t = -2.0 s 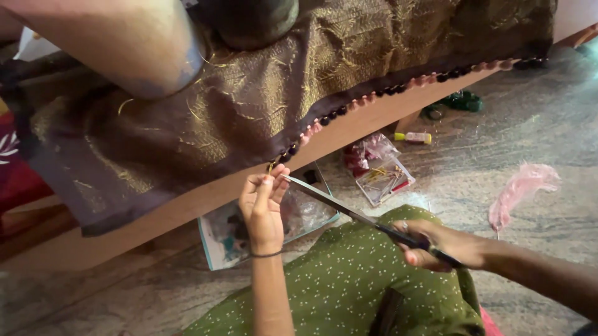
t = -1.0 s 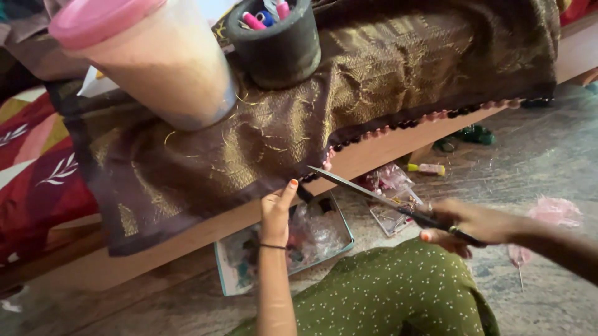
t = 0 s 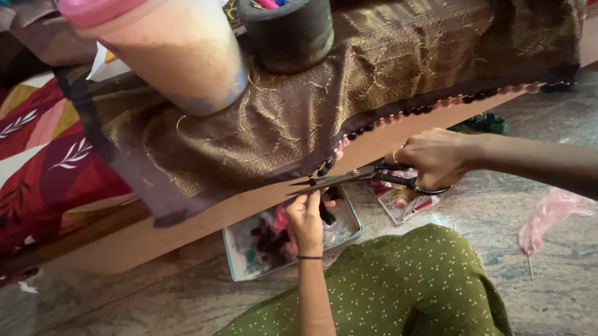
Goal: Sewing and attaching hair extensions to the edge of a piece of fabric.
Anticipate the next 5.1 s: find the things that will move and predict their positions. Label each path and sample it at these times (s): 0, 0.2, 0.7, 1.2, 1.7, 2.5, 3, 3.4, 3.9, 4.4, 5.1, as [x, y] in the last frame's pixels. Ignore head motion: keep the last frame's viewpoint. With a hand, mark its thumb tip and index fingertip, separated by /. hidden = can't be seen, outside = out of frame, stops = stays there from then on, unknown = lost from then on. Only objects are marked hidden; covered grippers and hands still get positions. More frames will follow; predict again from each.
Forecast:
black-handled scissors: [367, 173] [368, 174] [378, 180] hidden hidden hidden hidden hidden outside stops
black thread bundle: [325, 212] [326, 220] [323, 204] [309, 218] [292, 254] [309, 294] stops
pink thread bundle with needle: [548, 213] [548, 213] [548, 213] [548, 213] [548, 213] [548, 213] [548, 213] [548, 213] [548, 213] [543, 178] [483, 215]
left hand: [315, 189]/[323, 184] [316, 188]/[323, 183] [313, 190]/[320, 186] [300, 200]/[311, 196] [265, 218]/[273, 216] [289, 170]/[286, 170] [300, 179]/[302, 173] [288, 176]/[289, 172] [310, 158]/[313, 152] [333, 197]/[335, 192] [446, 211]/[453, 204]
right hand: [403, 187]/[386, 162] [402, 204]/[415, 174] [413, 214]/[438, 196] outside/[444, 315] [314, 287]/[311, 291] [345, 261]/[341, 259] [321, 164]/[316, 158] [317, 173]/[319, 164] [493, 246]/[494, 244] [482, 245]/[488, 247] [446, 208]/[446, 195]

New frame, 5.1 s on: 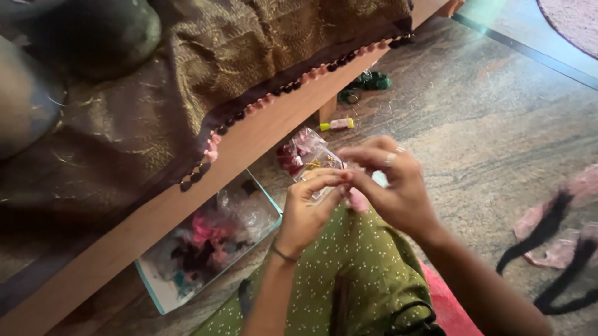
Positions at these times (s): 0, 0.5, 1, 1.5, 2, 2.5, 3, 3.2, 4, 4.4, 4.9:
pink thread bundle with needle: [356, 194] [368, 161] [357, 203] [344, 223] [339, 228] [335, 230] [335, 231] [333, 231] stops
dark brown comb: [341, 304] [352, 271] [363, 238] [361, 182] [384, 162] [351, 202] [371, 177] [344, 188] [342, 234] [366, 192] [371, 183]
left hand: [345, 189]/[350, 179] [358, 138]/[365, 134] [338, 244]/[344, 240] [322, 250]/[326, 246] [307, 258]/[311, 255] [309, 255]/[309, 249] [305, 260]/[304, 254] [304, 267]/[302, 261] [303, 269]/[302, 265] stops
right hand: [339, 188]/[334, 174] [335, 310]/[338, 305] [372, 231]/[367, 224] [375, 202]/[378, 204] [385, 191]/[386, 192] [356, 220]/[360, 220] [379, 202]/[371, 194] [359, 205]/[350, 194] [352, 240]/[337, 234] [379, 204]/[378, 200] [380, 210]/[380, 210]

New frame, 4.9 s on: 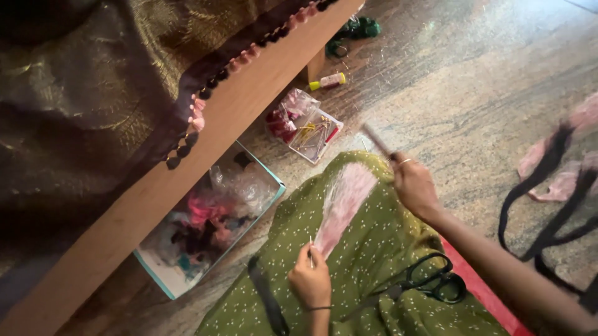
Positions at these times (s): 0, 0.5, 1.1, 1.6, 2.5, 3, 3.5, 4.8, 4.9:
pink thread bundle with needle: [343, 206] [345, 204] [341, 200] [343, 208] [341, 209] [343, 210] [342, 190] hidden hidden
dark brown comb: [378, 144] [372, 145] [368, 174] [376, 182] [358, 212] [396, 158] [361, 276] hidden hidden
left hand: [313, 247]/[311, 242] [316, 246]/[313, 242] [311, 243]/[308, 238] [309, 249]/[305, 244] [310, 248]/[306, 242] [308, 250]/[304, 245] [293, 230]/[291, 215] [184, 211]/[189, 213] [183, 212]/[188, 215]
right hand: [389, 173]/[389, 172] [384, 178]/[379, 161] [376, 180]/[376, 180] [389, 207]/[377, 186] [397, 199]/[382, 189] [412, 187]/[405, 177] [310, 237]/[305, 222] [204, 208]/[194, 205] [206, 209]/[197, 205]

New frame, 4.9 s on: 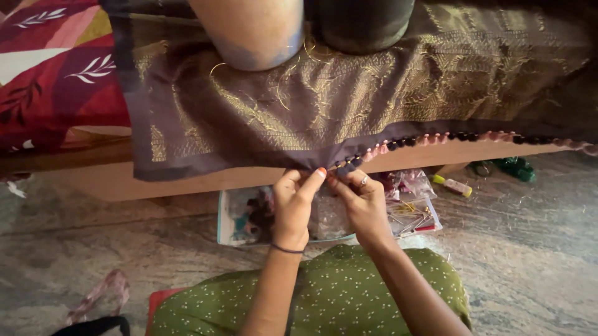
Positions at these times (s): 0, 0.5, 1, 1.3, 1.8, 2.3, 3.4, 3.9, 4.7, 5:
pink thread bundle with needle: hidden [342, 215] [339, 212] [337, 215] [335, 199] [337, 212] [350, 183] [350, 192] [351, 69] [356, 65]
left hand: [318, 173]/[318, 177] [317, 169]/[318, 171] [314, 170]/[315, 171] [317, 173]/[321, 173] [318, 172]/[320, 171] [317, 170]/[319, 173] [346, 169]/[341, 158] [323, 163]/[333, 159] [324, 168]/[341, 161] [339, 171]/[333, 148]
right hand: [333, 183]/[328, 176] [330, 182]/[329, 180] [330, 179]/[330, 177] [324, 181]/[323, 174] [325, 177]/[322, 153] [327, 173]/[343, 142] [363, 156]/[361, 153] [350, 120]/[349, 121] outside outside

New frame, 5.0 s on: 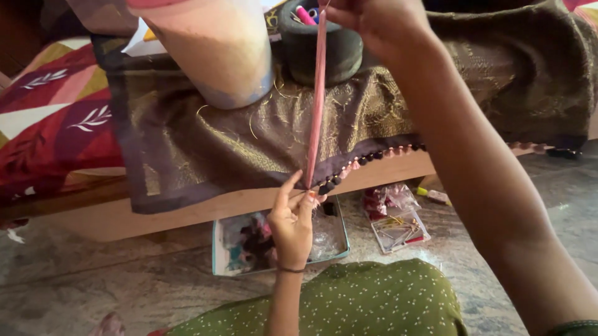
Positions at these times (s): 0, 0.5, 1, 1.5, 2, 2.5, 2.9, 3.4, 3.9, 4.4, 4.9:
pink thread bundle with needle: [318, 103] [346, 238] [323, 227] [307, 206] [313, 219] [314, 215] [317, 225] [314, 218] [311, 219] [323, 234] [301, 211]
dark brown comb: hidden hidden hidden hidden hidden [357, 234] [325, 219] [363, 219] [361, 214] [375, 285] [343, 317]
left hand: [313, 195]/[306, 174] [302, 198]/[291, 201] [301, 201]/[288, 207] [299, 200]/[305, 195] [302, 187]/[306, 198] [304, 190]/[309, 203] [304, 190]/[308, 196] [303, 191]/[308, 198] [308, 194]/[314, 214] [308, 204]/[320, 214] [303, 214]/[308, 212]
right hand: outside [405, 303]/[413, 320] [308, 209]/[304, 217] [309, 203]/[305, 203] outside [373, 261]/[355, 250] [358, 212]/[340, 202] [360, 222]/[353, 210] [350, 210]/[345, 210] [366, 271]/[366, 268] [302, 211]/[298, 221]

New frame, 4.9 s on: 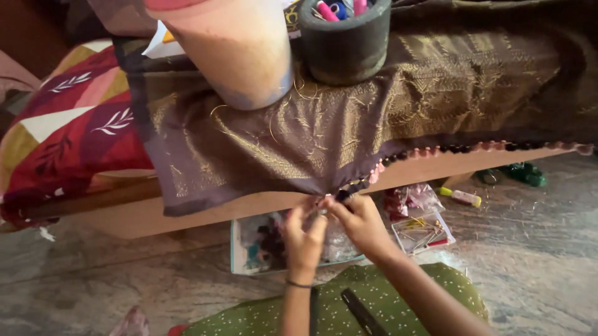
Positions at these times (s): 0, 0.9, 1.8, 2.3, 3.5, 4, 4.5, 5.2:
pink thread bundle with needle: [322, 207] [325, 200] [330, 212] [338, 233] [343, 206] [347, 229] [332, 209] [335, 204]
dark brown comb: [363, 314] [363, 314] [361, 309] [362, 223] [398, 205] [402, 260] outside hidden
left hand: [325, 211]/[330, 209] [317, 186]/[331, 194] [318, 188]/[327, 201] [319, 189]/[327, 199] [337, 189]/[332, 205] [331, 194]/[343, 198] [335, 210]/[340, 207] [337, 203]/[342, 200]
right hand: [324, 207]/[319, 217] [356, 272]/[353, 265] [365, 333]/[369, 295] [388, 219]/[376, 198] [379, 191]/[369, 189] [390, 248]/[386, 247] [326, 195]/[328, 206] [346, 209]/[337, 206]

